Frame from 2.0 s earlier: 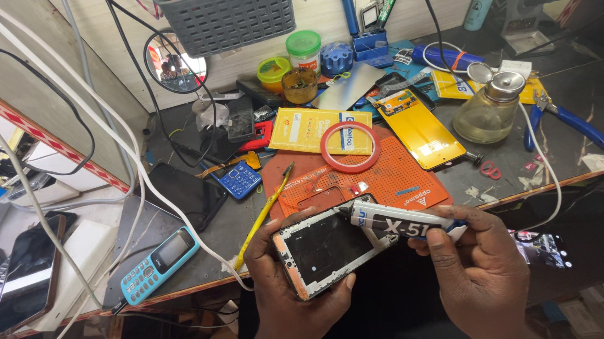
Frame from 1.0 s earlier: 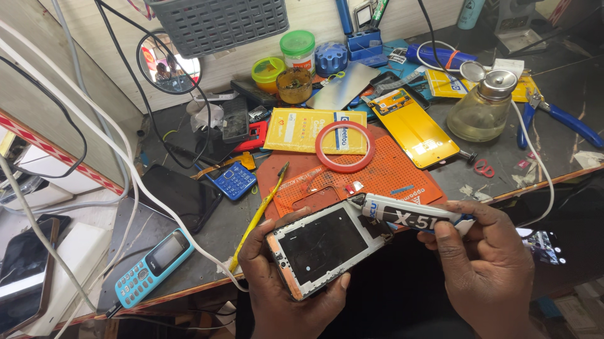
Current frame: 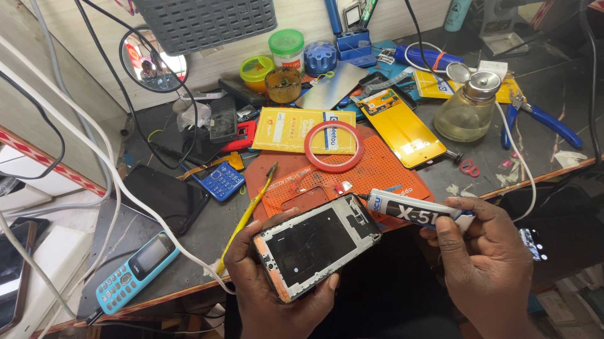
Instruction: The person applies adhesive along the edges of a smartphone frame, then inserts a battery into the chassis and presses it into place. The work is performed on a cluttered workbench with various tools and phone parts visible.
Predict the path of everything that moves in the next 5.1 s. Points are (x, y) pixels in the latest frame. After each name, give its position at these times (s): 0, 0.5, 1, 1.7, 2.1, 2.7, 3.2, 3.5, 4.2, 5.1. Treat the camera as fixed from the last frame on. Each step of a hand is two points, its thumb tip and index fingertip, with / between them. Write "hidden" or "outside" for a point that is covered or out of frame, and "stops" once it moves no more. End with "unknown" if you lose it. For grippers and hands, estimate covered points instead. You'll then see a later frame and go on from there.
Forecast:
X-51 adhesive tube: (416, 211) (418, 211) (420, 214) (424, 218) (431, 234) (446, 252) (455, 262) (456, 259) (454, 255) (444, 243)
right hand: (443, 222)/(450, 202) (444, 221)/(450, 204) (446, 225)/(456, 204) (449, 229)/(457, 210) (456, 243)/(464, 227) (473, 268)/(485, 241) (486, 277)/(499, 255) (488, 274)/(499, 255) (482, 272)/(496, 247) (473, 256)/(483, 236)

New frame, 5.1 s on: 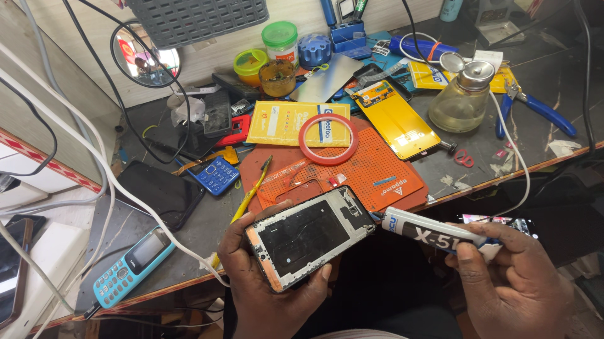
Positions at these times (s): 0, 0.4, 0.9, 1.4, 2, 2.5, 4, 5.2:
X-51 adhesive tube: (437, 234) (430, 229) (421, 212) (410, 203) (400, 208) (393, 209) (387, 211) (325, 237)
left hand: (324, 269)/(255, 216) (327, 267)/(253, 217) (327, 266)/(254, 217) (327, 268)/(253, 217) (326, 268)/(253, 217) (326, 268)/(253, 217) (325, 268)/(253, 218) (323, 269)/(226, 208)
right hand: (466, 247)/(476, 227) (457, 238)/(465, 221) (444, 224)/(457, 204) (432, 214)/(442, 192) (422, 218)/(435, 195) (419, 222)/(432, 198) (413, 221)/(425, 198) (355, 245)/(365, 220)

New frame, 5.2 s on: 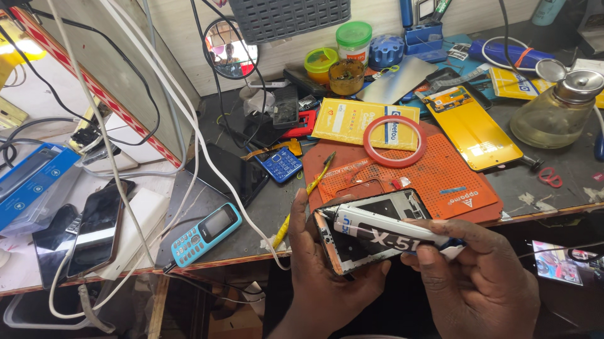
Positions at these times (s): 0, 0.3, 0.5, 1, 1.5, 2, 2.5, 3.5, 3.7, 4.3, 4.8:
X-51 adhesive tube: (394, 234) (403, 232) (413, 231) (436, 230) (464, 225) (466, 228) (390, 233) (404, 260) (408, 263) (416, 277) (422, 290)
left hand: (387, 265)/(299, 193) (385, 265)/(299, 193) (387, 265)/(301, 193) (385, 266)/(303, 194) (381, 266)/(301, 196) (382, 266)/(302, 192) (384, 270)/(302, 195) (377, 270)/(301, 196) (378, 272)/(301, 197) (392, 276)/(302, 197) (395, 279)/(301, 197)
right hand: (425, 246)/(439, 222) (434, 244)/(447, 223) (441, 244)/(456, 224) (464, 244)/(478, 225) (489, 240)/(503, 222) (499, 242)/(518, 221) (424, 245)/(438, 220) (441, 270)/(452, 242) (444, 276)/(454, 249) (453, 289)/(465, 260) (456, 301)/(467, 272)

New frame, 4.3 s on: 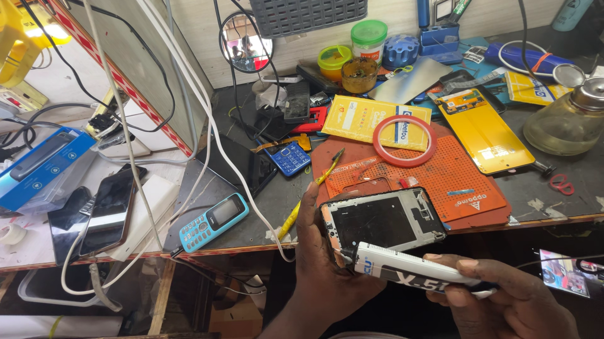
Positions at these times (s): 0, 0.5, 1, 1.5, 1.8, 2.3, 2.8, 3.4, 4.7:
smartphone chassis: (381, 225) (380, 225) (379, 224) (339, 224) (316, 210) (321, 194) stops
X-51 adhesive tube: (421, 273) (426, 286) (445, 300) (545, 209) (408, 185) stops
replacement phone screen with yellow back: (484, 130) (484, 130) (484, 130) (484, 130) (484, 130) (484, 130) (484, 130) (484, 130) (478, 115)
left hand: (396, 270)/(311, 188) (400, 273)/(310, 189) (388, 263)/(319, 187) (320, 246)/(285, 171) (272, 206)/(300, 171) (282, 179)/(326, 159) (280, 183)/(325, 165) stops
right hand: (457, 287)/(471, 259) (460, 300)/(472, 271) (489, 314)/(490, 284) outside/(594, 192) (447, 169)/(440, 165) (470, 174)/(540, 121) (453, 153)/(518, 115) (447, 168)/(507, 111) (460, 162)/(519, 117)

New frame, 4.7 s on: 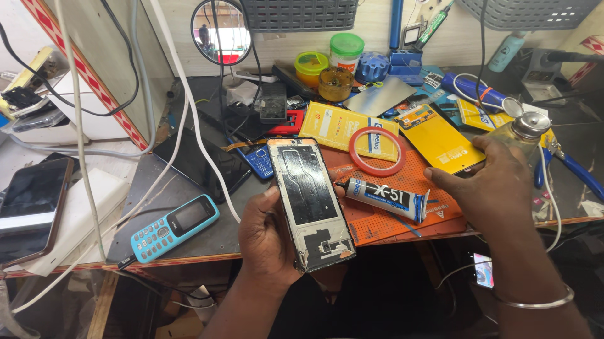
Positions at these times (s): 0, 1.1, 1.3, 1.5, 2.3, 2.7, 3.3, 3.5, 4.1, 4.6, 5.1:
smartphone chassis: (311, 203) (316, 205) (319, 206) (322, 206) (321, 207) (323, 209) (327, 209) (327, 210) (327, 216) (330, 224) (332, 226)
replacement phone screen with yellow back: (437, 138) (487, 155) (485, 204) (419, 205) (355, 194) (355, 193) (352, 194) (349, 195) (346, 206) (343, 214) (345, 217)
left hand: (272, 188)/(316, 173) (285, 196)/(307, 163) (293, 200)/(307, 165) (300, 203)/(306, 160) (303, 208)/(301, 156) (306, 210)/(301, 157) (309, 208)/(300, 157) (308, 209)/(300, 156) (311, 212)/(317, 168) (311, 219)/(315, 173) (315, 220)/(318, 174)
right hand: (428, 178)/(477, 144) (492, 153)/(525, 120) (495, 169)/(520, 105) (412, 164)/(461, 82) (313, 178)/(361, 83) (313, 176)/(360, 83) (310, 179)/(355, 84) (309, 181)/(356, 87) (300, 175)/(345, 120) (300, 185)/(340, 148) (297, 183)/(334, 151)

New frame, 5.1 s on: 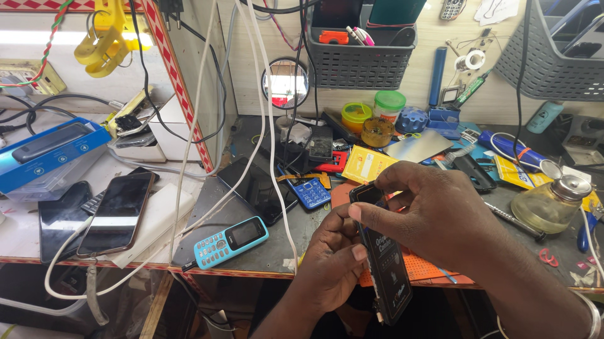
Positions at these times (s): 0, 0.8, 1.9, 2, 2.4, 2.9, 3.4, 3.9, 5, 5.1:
smartphone chassis: (377, 254) (370, 244) outside outside outside (396, 317) (395, 317) (407, 313) (365, 327) (365, 328)
replacement phone screen with yellow back: (382, 252) (370, 243) outside outside outside (397, 317) (396, 318) (407, 313) hidden hidden
left hand: (363, 246)/(366, 208) (342, 231)/(372, 201) (388, 308)/(396, 305) (387, 309)/(392, 308) (378, 301)/(374, 322) (388, 308)/(387, 295) (390, 305)/(384, 289) (415, 334)/(378, 257) (385, 328)/(368, 270) (387, 331)/(368, 273)
right hand: (353, 212)/(382, 189) (418, 275)/(394, 297) outside outside outside outside outside outside/(439, 335) outside outside

